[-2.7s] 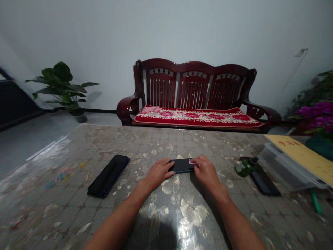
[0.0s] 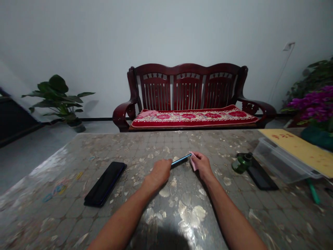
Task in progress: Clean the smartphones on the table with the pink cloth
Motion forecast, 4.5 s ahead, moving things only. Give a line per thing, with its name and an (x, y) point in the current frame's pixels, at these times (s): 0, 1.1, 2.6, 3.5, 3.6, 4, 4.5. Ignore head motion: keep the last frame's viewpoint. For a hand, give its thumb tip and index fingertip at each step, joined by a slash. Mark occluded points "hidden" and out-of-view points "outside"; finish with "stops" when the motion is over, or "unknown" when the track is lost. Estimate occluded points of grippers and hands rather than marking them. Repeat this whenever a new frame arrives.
small pink cloth: (193, 161) (173, 163) (178, 162) (173, 167) (174, 167) (174, 168) (181, 158)
right hand: (191, 154)/(190, 154) (181, 167)/(170, 165) (185, 169)/(174, 165) (183, 172)/(172, 169) (183, 172)/(172, 169) (183, 173)/(172, 169) (187, 164)/(177, 162)

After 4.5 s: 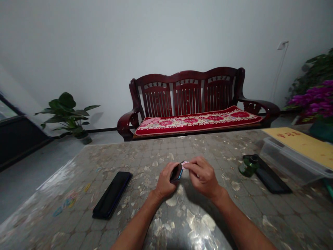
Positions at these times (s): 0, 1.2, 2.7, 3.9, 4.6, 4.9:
smartphone with iridescent blue back: (177, 173) (176, 173) (176, 178) (172, 175) (169, 178) (168, 177)
small pink cloth: (185, 165) (187, 167) (187, 183) (182, 168) (180, 173) (179, 172)
left hand: (179, 178)/(181, 166) (174, 177)/(175, 175) (174, 178)/(175, 171) (169, 187)/(178, 174) (170, 187)/(178, 177) (171, 187)/(177, 179)
right hand: (192, 170)/(182, 168) (187, 167)/(185, 169) (182, 176)/(183, 181) (185, 169)/(181, 171) (184, 175)/(180, 178) (183, 173)/(179, 176)

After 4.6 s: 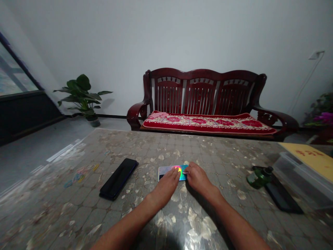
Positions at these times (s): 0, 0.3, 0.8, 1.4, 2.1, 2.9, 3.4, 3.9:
small pink cloth: (186, 171) (184, 170) (184, 171) (183, 167) (168, 168) (167, 167) (184, 171) (181, 175)
left hand: (174, 182)/(182, 174) (174, 183)/(182, 176) (175, 184)/(180, 176) (177, 188)/(179, 180) (176, 190)/(179, 185) (176, 190)/(180, 182) (174, 186)/(178, 184) (169, 181)/(175, 168)
right hand: (189, 173)/(184, 175) (188, 171)/(184, 173) (187, 173)/(183, 174) (185, 166)/(182, 168) (172, 167)/(167, 169) (171, 166)/(167, 168) (188, 172)/(183, 175) (184, 176)/(180, 179)

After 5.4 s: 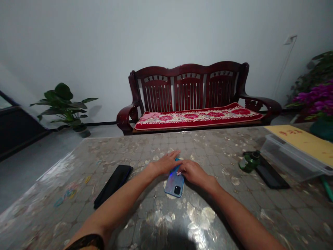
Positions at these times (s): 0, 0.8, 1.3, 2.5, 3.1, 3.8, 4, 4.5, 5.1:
smartphone with iridescent blue back: (175, 178) (177, 174) (177, 174) (179, 174) (180, 174) (180, 173) (180, 172) (178, 166) (174, 165)
small pink cloth: (180, 173) (186, 173) (187, 169) (184, 166) (189, 166) (190, 169) (186, 171) (184, 163) (175, 163)
left hand: (173, 168)/(183, 163) (164, 178)/(171, 160) (173, 184)/(166, 170) (176, 185)/(179, 172) (176, 185)/(179, 172) (176, 182)/(178, 172) (176, 180)/(179, 172) (175, 170)/(178, 169) (172, 170)/(174, 170)
right hand: (181, 173)/(177, 175) (187, 171)/(185, 175) (191, 172)/(187, 175) (187, 164)/(184, 167) (190, 168)/(187, 170) (194, 169)/(189, 172) (191, 170)/(186, 173) (188, 163)/(182, 163) (181, 164)/(174, 163)

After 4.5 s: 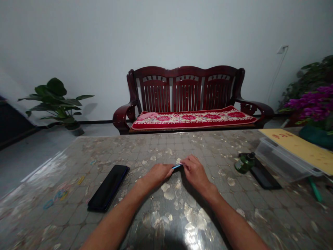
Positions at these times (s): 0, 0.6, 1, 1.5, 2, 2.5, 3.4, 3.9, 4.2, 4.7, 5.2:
smartphone with iridescent blue back: (176, 167) (172, 166) (175, 163) (178, 164) (176, 160) (174, 162) (178, 170) stops
small pink cloth: (182, 163) (173, 163) (171, 164) (185, 159) (193, 151) (192, 153) (191, 168) (188, 171) (185, 173) (181, 174) (180, 175)
left hand: (173, 171)/(175, 170) (170, 171)/(172, 170) (171, 169)/(170, 170) (175, 168)/(173, 168) (170, 167)/(173, 163) (167, 170)/(170, 165) (178, 164)/(178, 169) (183, 171)/(180, 167) (181, 178)/(183, 171) (179, 181)/(179, 172) (176, 182)/(176, 176)
right hand: (186, 164)/(180, 163) (179, 164)/(172, 164) (175, 165)/(171, 165) (188, 160)/(182, 160) (194, 153)/(189, 150) (195, 153)/(188, 151) (187, 165)/(185, 162) unknown

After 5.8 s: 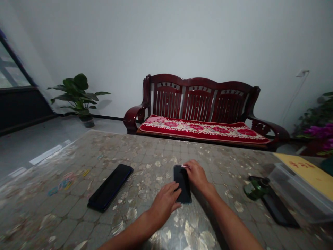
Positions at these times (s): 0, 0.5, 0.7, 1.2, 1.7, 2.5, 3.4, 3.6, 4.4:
small pink cloth: (184, 166) (182, 166) (178, 168) (177, 165) (174, 168) (175, 171) (183, 168) (180, 174) (183, 181)
right hand: (186, 167)/(183, 168) (185, 167)/(182, 169) (182, 168)/(179, 170) (179, 166)/(176, 168) (177, 166)/(174, 169) (179, 169)/(176, 172) (186, 169)/(182, 171) (184, 172)/(180, 175) (185, 179)/(182, 182)

